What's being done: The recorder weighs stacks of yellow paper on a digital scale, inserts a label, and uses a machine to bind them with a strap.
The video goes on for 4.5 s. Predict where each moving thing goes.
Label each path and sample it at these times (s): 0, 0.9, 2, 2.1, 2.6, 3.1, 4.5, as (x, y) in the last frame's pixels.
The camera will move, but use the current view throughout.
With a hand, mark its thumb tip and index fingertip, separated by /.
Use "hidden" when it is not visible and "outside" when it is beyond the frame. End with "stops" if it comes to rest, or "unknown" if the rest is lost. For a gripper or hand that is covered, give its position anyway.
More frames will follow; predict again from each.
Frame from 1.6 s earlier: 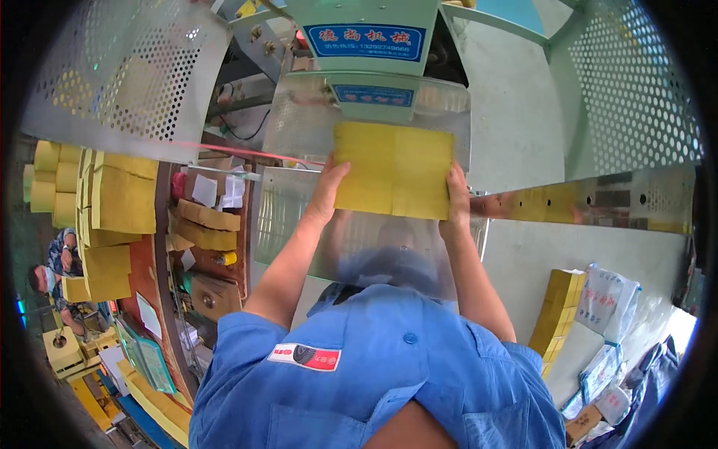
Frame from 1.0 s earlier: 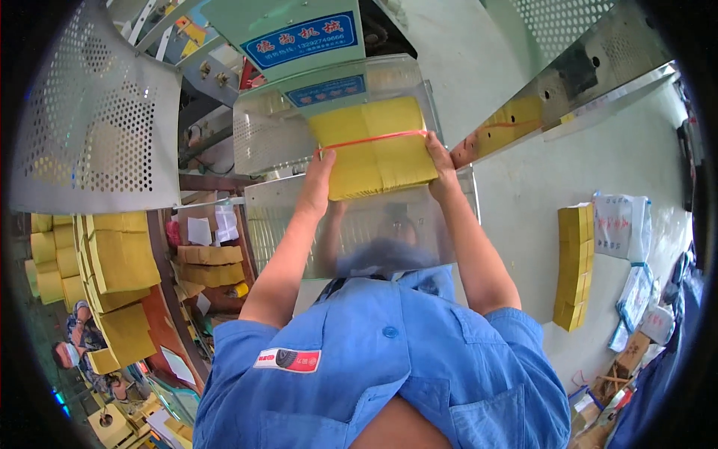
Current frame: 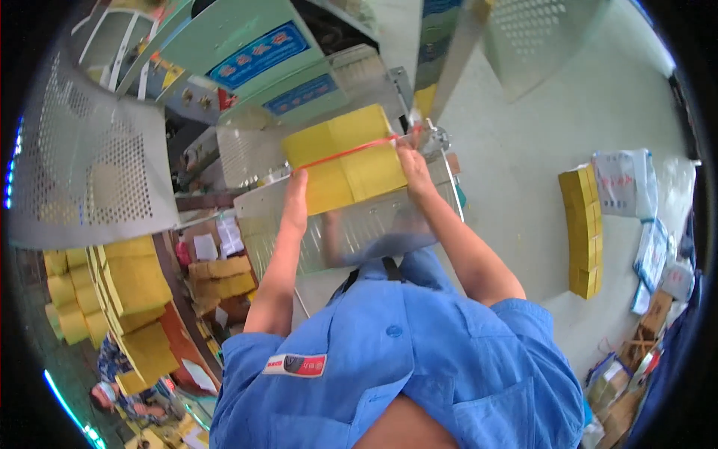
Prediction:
yellow paper stack: (346, 159) (348, 108) (322, 116) (317, 168) (328, 217) (331, 215) (590, 268)
left hand: (303, 173)/(310, 164) (325, 79)/(335, 88) (279, 134)/(283, 116) (278, 192)/(279, 172) (263, 233)/(271, 221) (272, 221)/(289, 211) (591, 225)/(582, 234)
right hand: (400, 142)/(384, 156) (401, 102)/(383, 96) (383, 120)/(385, 101) (375, 166)/(377, 140) (399, 201)/(392, 194) (386, 196)/(385, 192) (588, 288)/(585, 279)

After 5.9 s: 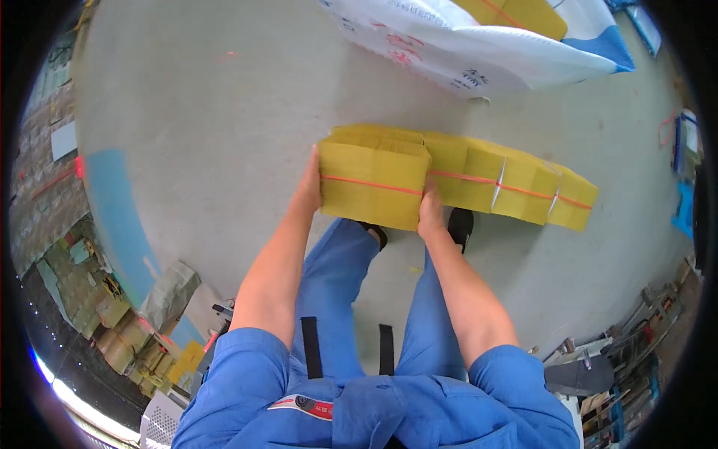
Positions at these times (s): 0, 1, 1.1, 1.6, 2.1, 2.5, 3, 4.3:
yellow paper stack: (372, 182) (378, 179) (378, 178) (385, 159) stops
left hand: (314, 147)/(339, 150) (318, 144)/(339, 148) (313, 157)/(328, 154) (345, 373)/(344, 366) (472, 393)/(480, 383) (439, 437)/(442, 430) outside outside
right hand: (430, 174)/(418, 170) (431, 171)/(422, 168) (435, 172)/(429, 169) (431, 317)/(427, 308) (379, 353)/(382, 343) (382, 405)/(385, 398) (369, 425)/(371, 421) outside

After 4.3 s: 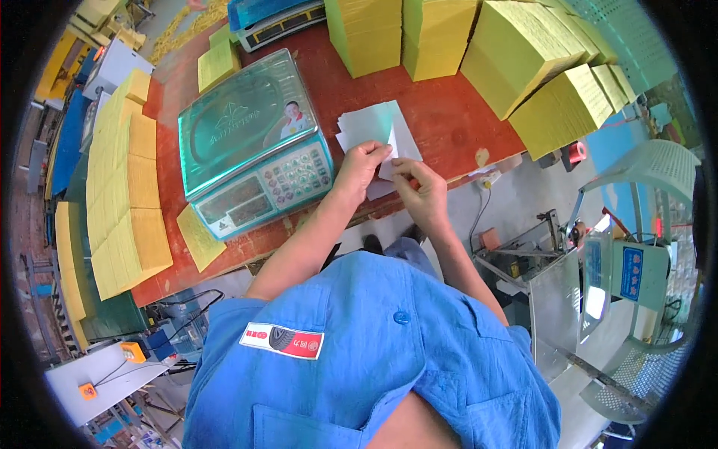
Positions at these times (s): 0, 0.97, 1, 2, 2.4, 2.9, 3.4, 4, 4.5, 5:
white paper label: (381, 140) (380, 134) (380, 133) (382, 137) (376, 165) (555, 136) (577, 91) (579, 94) (581, 95) (580, 105)
white paper label: hidden hidden hidden (393, 153) (401, 141) (491, 199) (517, 181) (524, 184) (525, 185) (540, 153)
left hand: (389, 147)/(389, 157) (390, 151)/(394, 160) (390, 150)/(394, 159) (389, 152)/(391, 160) (366, 167)/(376, 163) (531, 122)/(534, 118) (569, 69)/(575, 55) (572, 74)/(580, 69) (572, 75)/(580, 70) (586, 100)/(585, 82)
right hand: (401, 178)/(399, 172) (402, 155)/(397, 150) (402, 155)/(397, 150) (400, 157)/(397, 153) (410, 157)/(418, 159) (506, 191)/(509, 187) (532, 194)/(533, 192) (535, 193)/(534, 191) (533, 193)/(533, 189) (546, 164)/(541, 156)

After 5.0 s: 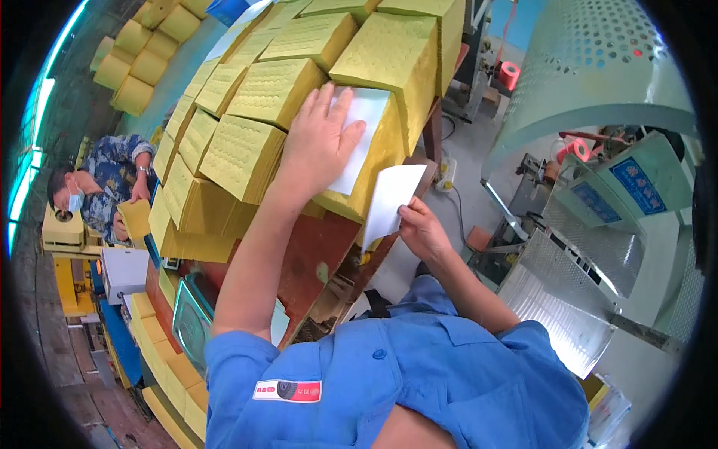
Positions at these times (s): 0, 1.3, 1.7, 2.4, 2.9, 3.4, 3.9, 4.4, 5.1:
yellow paper stack: (365, 157) (537, 309) (528, 310) (538, 319) (541, 322) (555, 319) (568, 317) (591, 299) (585, 291)
white paper label: (390, 202) (575, 348) (566, 334) (583, 338) hidden hidden hidden hidden hidden
left hand: (356, 122)/(347, 92) (525, 294)/(537, 290) (524, 292)/(528, 287) (526, 299)/(528, 296) (540, 309)/(533, 298) (553, 307)/(547, 300) (546, 345)/(551, 325) (582, 324)/(584, 314) (569, 321)/(578, 290)
right hand: (404, 209)/(396, 201) (578, 353)/(577, 340) (564, 346)/(563, 336) (583, 344)/(578, 333) (586, 347)/(581, 332) (593, 339)/(592, 324) (594, 352)/(612, 327) (602, 339)/(614, 325) (626, 339)/(651, 315)

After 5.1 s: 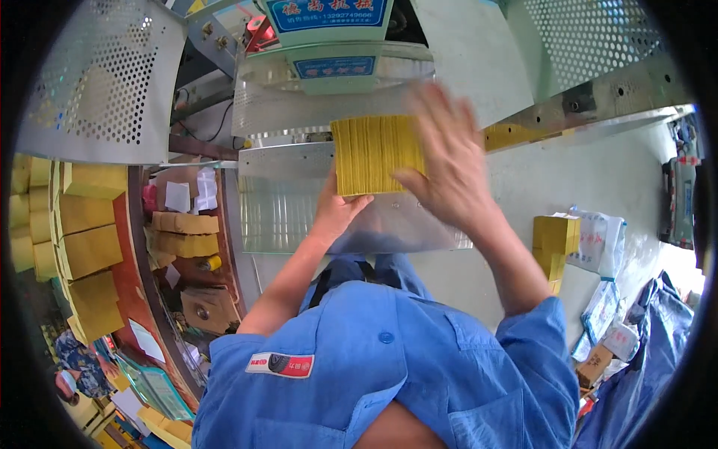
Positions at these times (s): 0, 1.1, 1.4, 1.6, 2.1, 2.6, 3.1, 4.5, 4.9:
yellow paper stack: (387, 154) (389, 154) (400, 155) (395, 150) (374, 167) (373, 169) (372, 137) (386, 127) (395, 125)
left hand: (369, 200)/(350, 162) (369, 194)/(363, 183) (367, 195)/(363, 178) (361, 194)/(356, 173) (326, 157)/(325, 161) (304, 157)/(325, 153) (318, 130)/(325, 116) (345, 129)/(348, 123) (358, 126)/(357, 116)
right hand: (400, 174)/(419, 108) (447, 182)/(453, 145) (459, 193)/(460, 171) (443, 186)/(451, 160) (440, 155)/(425, 159) (436, 161)/(426, 148) (430, 131)/(415, 122) (447, 130)/(430, 120) (448, 130)/(433, 124)

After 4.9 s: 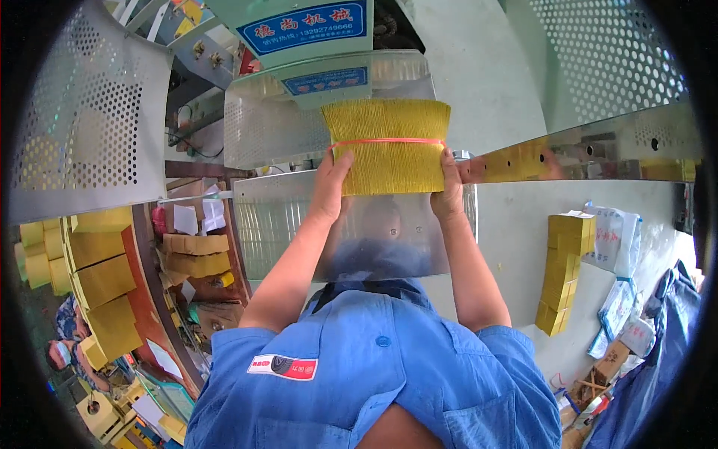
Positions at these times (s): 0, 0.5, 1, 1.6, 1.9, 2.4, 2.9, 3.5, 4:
yellow paper stack: (388, 147) (376, 156) (345, 231) (363, 220) (354, 217) (403, 263) (524, 339) (577, 314) (579, 282)
left hand: (347, 154)/(348, 140) (330, 179)/(327, 162) (298, 245)/(301, 236) (310, 236)/(315, 224) (272, 206)/(294, 198) (366, 234)/(378, 232) (548, 313)/(542, 312) (598, 287)/(589, 289) (597, 260)/(587, 265)
right hand: (447, 149)/(431, 140) (440, 153)/(420, 143) (409, 224)/(404, 212) (424, 221)/(419, 208) (427, 208)/(424, 196) (457, 263)/(454, 250) (528, 347)/(528, 339) (575, 333)/(571, 323) (577, 298)/(573, 292)

